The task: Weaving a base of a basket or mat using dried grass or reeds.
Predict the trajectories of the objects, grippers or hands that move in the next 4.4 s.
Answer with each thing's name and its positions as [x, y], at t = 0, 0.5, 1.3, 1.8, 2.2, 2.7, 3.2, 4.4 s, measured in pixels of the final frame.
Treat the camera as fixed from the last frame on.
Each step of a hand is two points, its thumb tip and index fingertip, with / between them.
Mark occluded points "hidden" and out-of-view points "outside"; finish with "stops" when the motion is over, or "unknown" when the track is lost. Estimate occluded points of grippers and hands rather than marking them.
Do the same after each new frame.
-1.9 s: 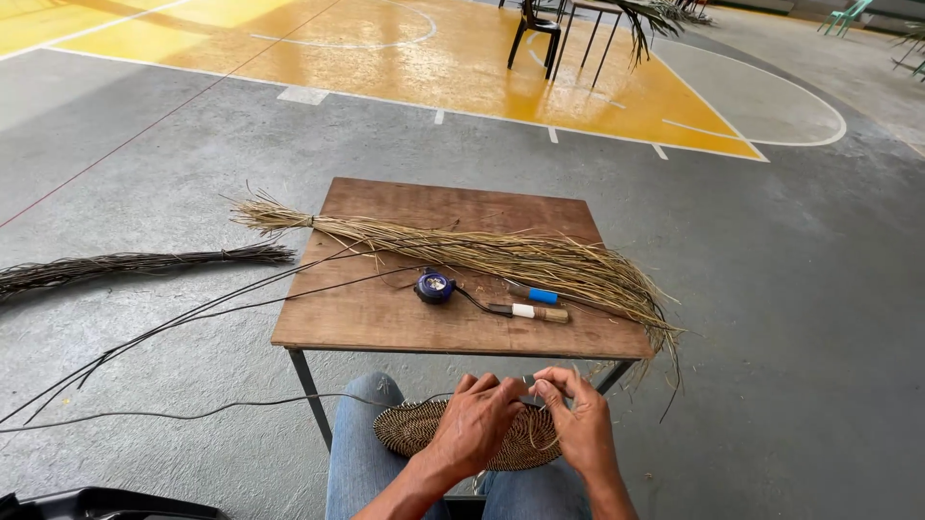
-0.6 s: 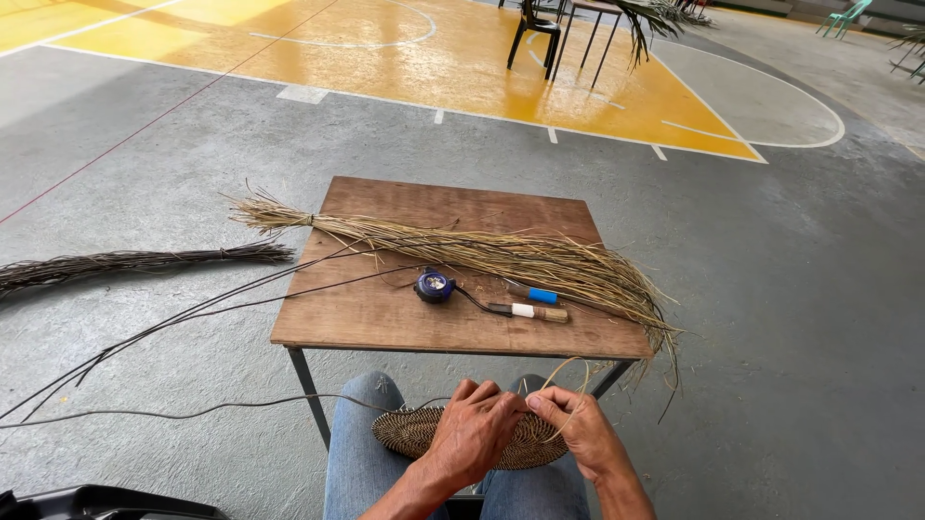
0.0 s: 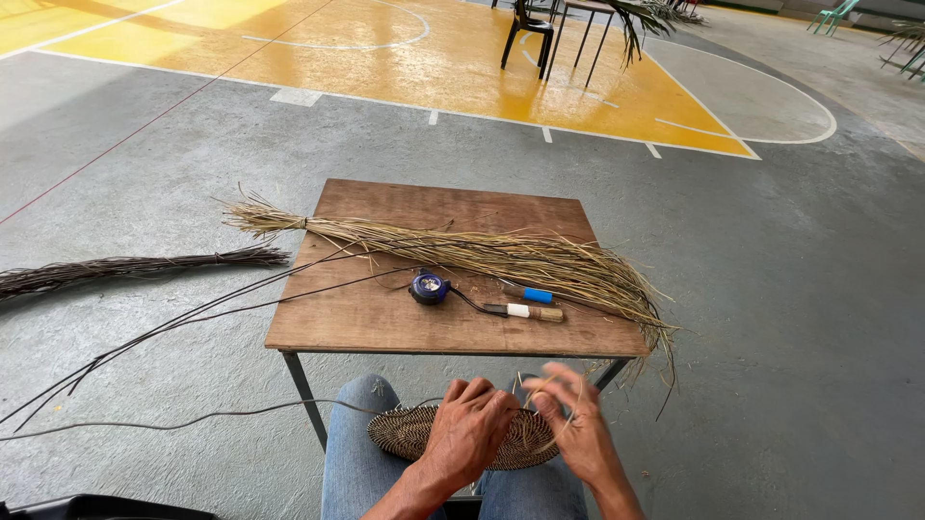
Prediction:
pale weaving strand: [556, 397] [555, 424] [557, 427] [567, 377] [559, 371] [563, 367] [570, 352] [549, 313]
long dark core reed: [202, 417] [196, 445] [207, 472] [202, 396] [206, 399] [209, 388] [207, 392] [186, 389]
left hand: [515, 417]/[512, 408] [499, 445]/[490, 436] [500, 456]/[479, 437] [520, 409]/[516, 403] [519, 400]/[524, 396] [515, 392]/[535, 383] [516, 390]/[535, 380] [516, 378]/[530, 374]
right hand: [545, 398]/[540, 396] [536, 454]/[530, 441] [536, 458]/[534, 444] [546, 411]/[543, 401] [537, 385]/[539, 390] [535, 405]/[541, 394] [533, 410]/[545, 379] [534, 391]/[541, 380]

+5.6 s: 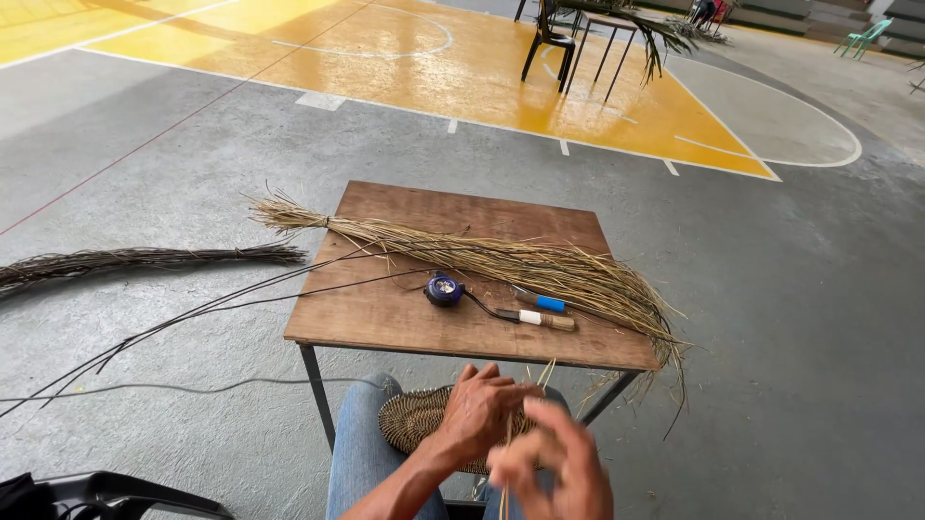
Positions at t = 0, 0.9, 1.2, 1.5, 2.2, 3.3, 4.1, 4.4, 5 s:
oval woven base: [467, 429] [473, 433] [474, 433] [475, 435] [478, 436] [492, 435] [522, 406] [528, 404] [537, 414]
awl with blue-taped handle: [543, 300] [543, 300] [543, 300] [543, 300] [543, 300] [545, 292] [558, 464] [552, 445] [562, 458]
pale weaving strand: [507, 455] [577, 447] [581, 440] [590, 432] [587, 463] [615, 380] [550, 334] [514, 370] [519, 380]
long dark core reed: [202, 390] [198, 408] [199, 408] [200, 413] [203, 412] [203, 423] [255, 487] [272, 502] [292, 502]
left hand: [520, 394]/[529, 396] [520, 424]/[513, 415] [519, 424]/[513, 415] [519, 423]/[512, 416] [520, 427]/[516, 416] [530, 413]/[514, 404] [526, 401]/[520, 388] [531, 414]/[526, 398] [540, 428]/[534, 412]
right hand: [508, 458]/[512, 445] [549, 402]/[545, 402] [545, 406]/[543, 403] [543, 412]/[542, 400] [584, 381]/[597, 354] [539, 302]/[541, 292] [556, 461]/[555, 438] [547, 446]/[547, 418] [557, 460]/[557, 431]

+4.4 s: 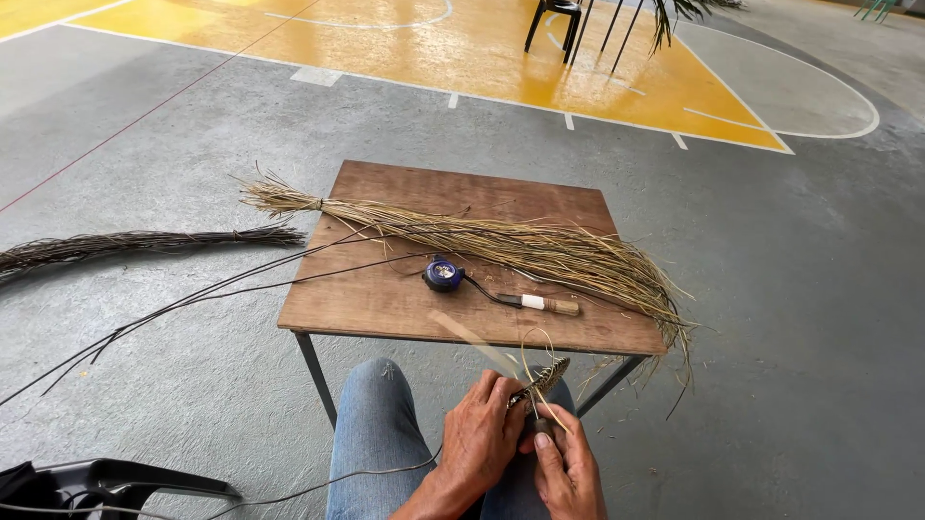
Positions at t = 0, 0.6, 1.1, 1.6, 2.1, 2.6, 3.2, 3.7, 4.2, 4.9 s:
awl with blue-taped handle: [545, 436] [555, 449] [548, 453] [554, 455] [550, 464] [540, 456] [540, 453] [537, 456] stops
pale weaving strand: [506, 361] [511, 372] [536, 354] [556, 344] [560, 355] [555, 344] [559, 347] [562, 335] [572, 349] [587, 354]
long dark core reed: [260, 503] [280, 502] [283, 498] [271, 499] [271, 501] [266, 495] [254, 478] [254, 483] [253, 491] [251, 479]
left hand: [523, 405]/[519, 390] [533, 420]/[527, 404] [528, 411]/[519, 398] [530, 420]/[523, 400] [527, 421]/[519, 405] [522, 417]/[517, 399] [504, 446]/[499, 413] [509, 430]/[505, 411] [511, 437]/[506, 416] [515, 437]/[514, 411]
right hand: [541, 437]/[541, 408] [551, 451]/[551, 421] [547, 445]/[540, 409] [549, 438]/[539, 406] [545, 442]/[536, 409] [536, 443]/[533, 409] [536, 435]/[532, 405] [534, 446]/[530, 413] [532, 456]/[530, 423] [532, 455]/[531, 424]

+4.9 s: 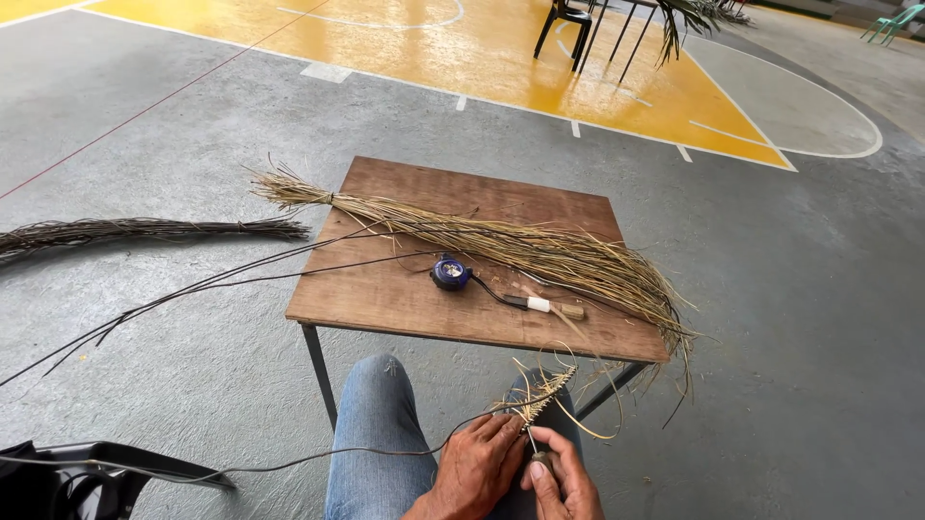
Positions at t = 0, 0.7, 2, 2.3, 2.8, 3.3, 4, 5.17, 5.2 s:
oval woven base: [528, 415] [532, 414] [532, 411] [533, 412] [534, 414] [537, 414] [537, 413] [515, 414] [505, 416]
pale weaving strand: [598, 364] [601, 356] [599, 388] [604, 396] [611, 395] [612, 396] [615, 389] [590, 396] [587, 394]
long dark core reed: [260, 469] [269, 456] [268, 427] [267, 436] [267, 416] [268, 424] [270, 413] [270, 399] [262, 390]
left hand: [522, 443]/[522, 417] [522, 443]/[526, 409] [527, 434]/[531, 399] [529, 438]/[534, 403] [527, 441]/[538, 401] [531, 445]/[539, 404] [527, 444]/[536, 402] [499, 439]/[508, 405] [488, 436]/[497, 403]

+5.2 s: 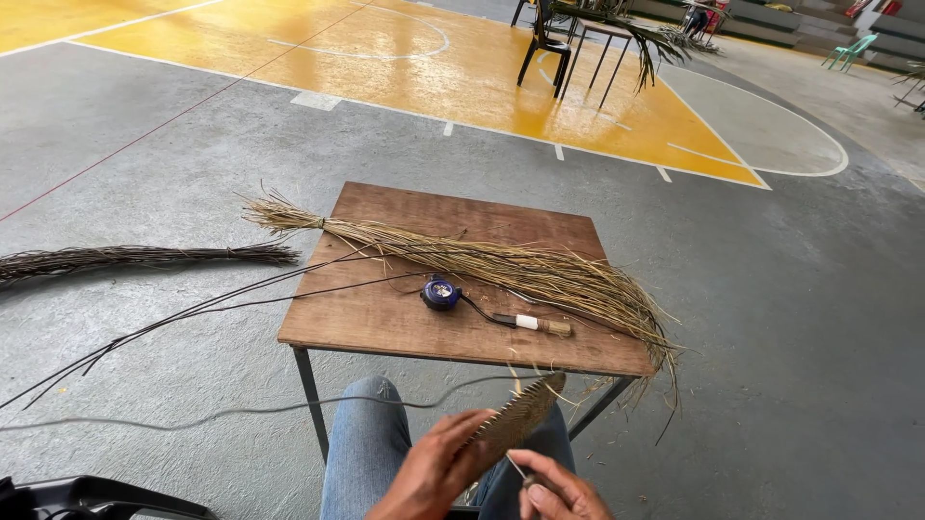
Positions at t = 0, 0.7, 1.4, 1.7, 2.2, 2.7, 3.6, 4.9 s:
oval woven base: [500, 429] [456, 453] [454, 454] [459, 459] [466, 462] stops
awl with blue-taped handle: [536, 490] [528, 307] [546, 299] stops
pale weaving strand: [578, 404] [600, 381] [588, 437] [531, 503] [654, 495] [620, 474] [625, 488] [618, 451]
long dark core reed: [260, 412] [243, 375] [248, 403] [250, 447] [319, 510] [307, 480] outside [330, 482]
left hand: [484, 449]/[491, 417] [430, 450]/[447, 429] [439, 481]/[427, 470] [493, 482]/[490, 453] [508, 477]/[502, 465] [510, 474]/[505, 461] [514, 476]/[480, 468] [531, 444]/[526, 434]
right hand: [541, 480]/[529, 447] [526, 310]/[525, 296] [536, 474]/[537, 459] [540, 484]/[541, 467] [541, 485]/[539, 471] [543, 472]/[540, 465] [542, 479]/[534, 467] [556, 452]/[548, 447]

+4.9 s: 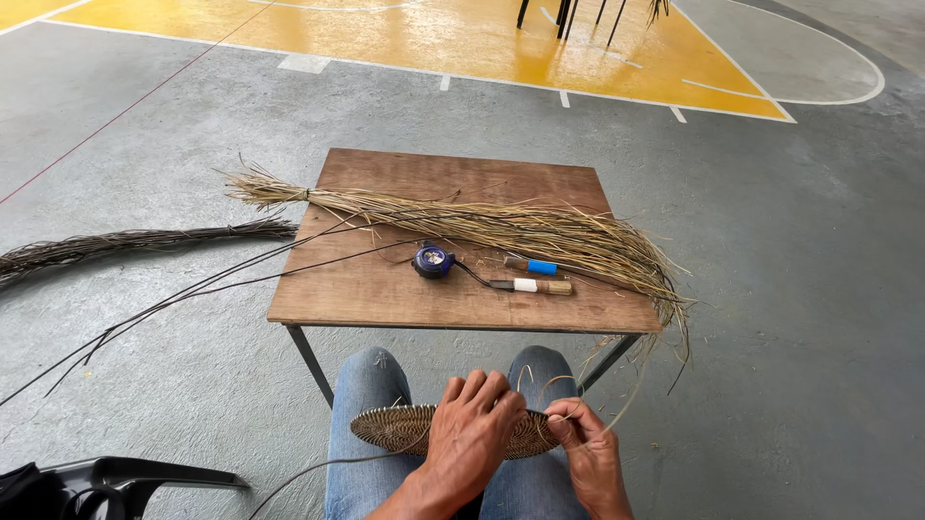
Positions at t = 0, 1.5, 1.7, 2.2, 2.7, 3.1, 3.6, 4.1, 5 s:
oval woven base: [457, 432] [462, 425] [461, 423] [459, 419] [461, 426] [467, 428] [463, 429] [464, 430] [460, 411]
pale weaving strand: [614, 416] [612, 404] [602, 388] [551, 376] [677, 408] [589, 393] [634, 374] [620, 368] [567, 335]
long dark core reed: [318, 465] [334, 474] [325, 458] [312, 459] [309, 469] [323, 464] [323, 471] [323, 474] [298, 465]
left hand: [522, 416]/[517, 406] [526, 407]/[518, 407] [519, 408]/[543, 384] [530, 393]/[528, 377] [524, 389]/[522, 389] [518, 408]/[511, 401] [513, 417]/[506, 410] [516, 422]/[510, 412] [516, 379]/[506, 368]
right hand: [551, 420]/[544, 415] [549, 391]/[550, 391] [539, 377]/[539, 378] [540, 407]/[537, 396] [847, 371]/[815, 366] [643, 375]/[632, 364] [590, 376]/[587, 370] [573, 383]/[564, 381] [535, 412]/[543, 399]

